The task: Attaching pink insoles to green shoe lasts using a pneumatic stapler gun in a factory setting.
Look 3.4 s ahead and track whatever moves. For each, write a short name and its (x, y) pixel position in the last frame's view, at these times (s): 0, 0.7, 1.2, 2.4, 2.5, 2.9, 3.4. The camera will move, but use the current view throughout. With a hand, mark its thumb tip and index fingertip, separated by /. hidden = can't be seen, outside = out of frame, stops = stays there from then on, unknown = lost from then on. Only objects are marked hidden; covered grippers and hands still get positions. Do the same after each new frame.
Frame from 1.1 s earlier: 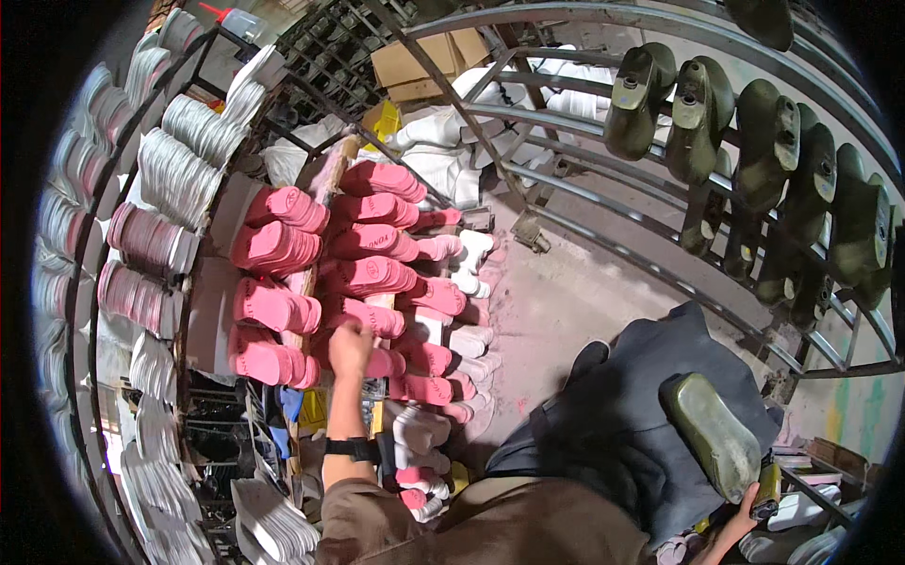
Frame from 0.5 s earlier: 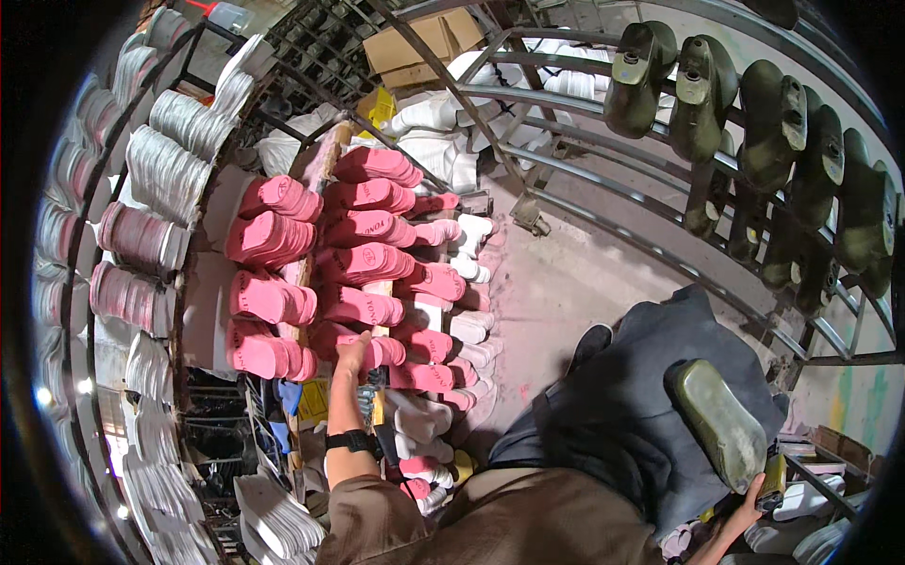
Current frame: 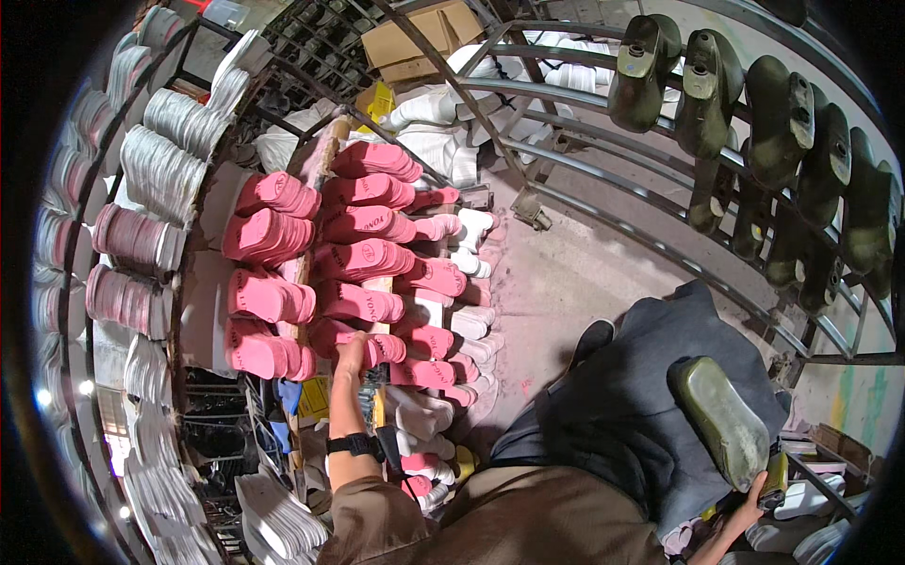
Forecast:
pink insole: hidden (752, 304) (820, 256) (829, 265) stops
pink insole: hidden (725, 298) hidden (722, 445) (721, 444) (717, 432) (722, 439)
yellow pneumatic stapler gun: (774, 477) (764, 478) (755, 476) (745, 493) (743, 491) (740, 506) (707, 529)
left hand: (367, 331)/(362, 338) (660, 337)/(666, 280) (776, 248)/(773, 213) (674, 417)/(719, 396) (675, 413)/(720, 394) (680, 391)/(723, 381) (682, 407)/(725, 386)
right hand: (764, 476)/(776, 474) (750, 474)/(761, 472) (739, 472)/(753, 476) (729, 489)/(738, 484) (729, 488)/(735, 484) (725, 504)/(731, 501) (685, 540)/(721, 519)

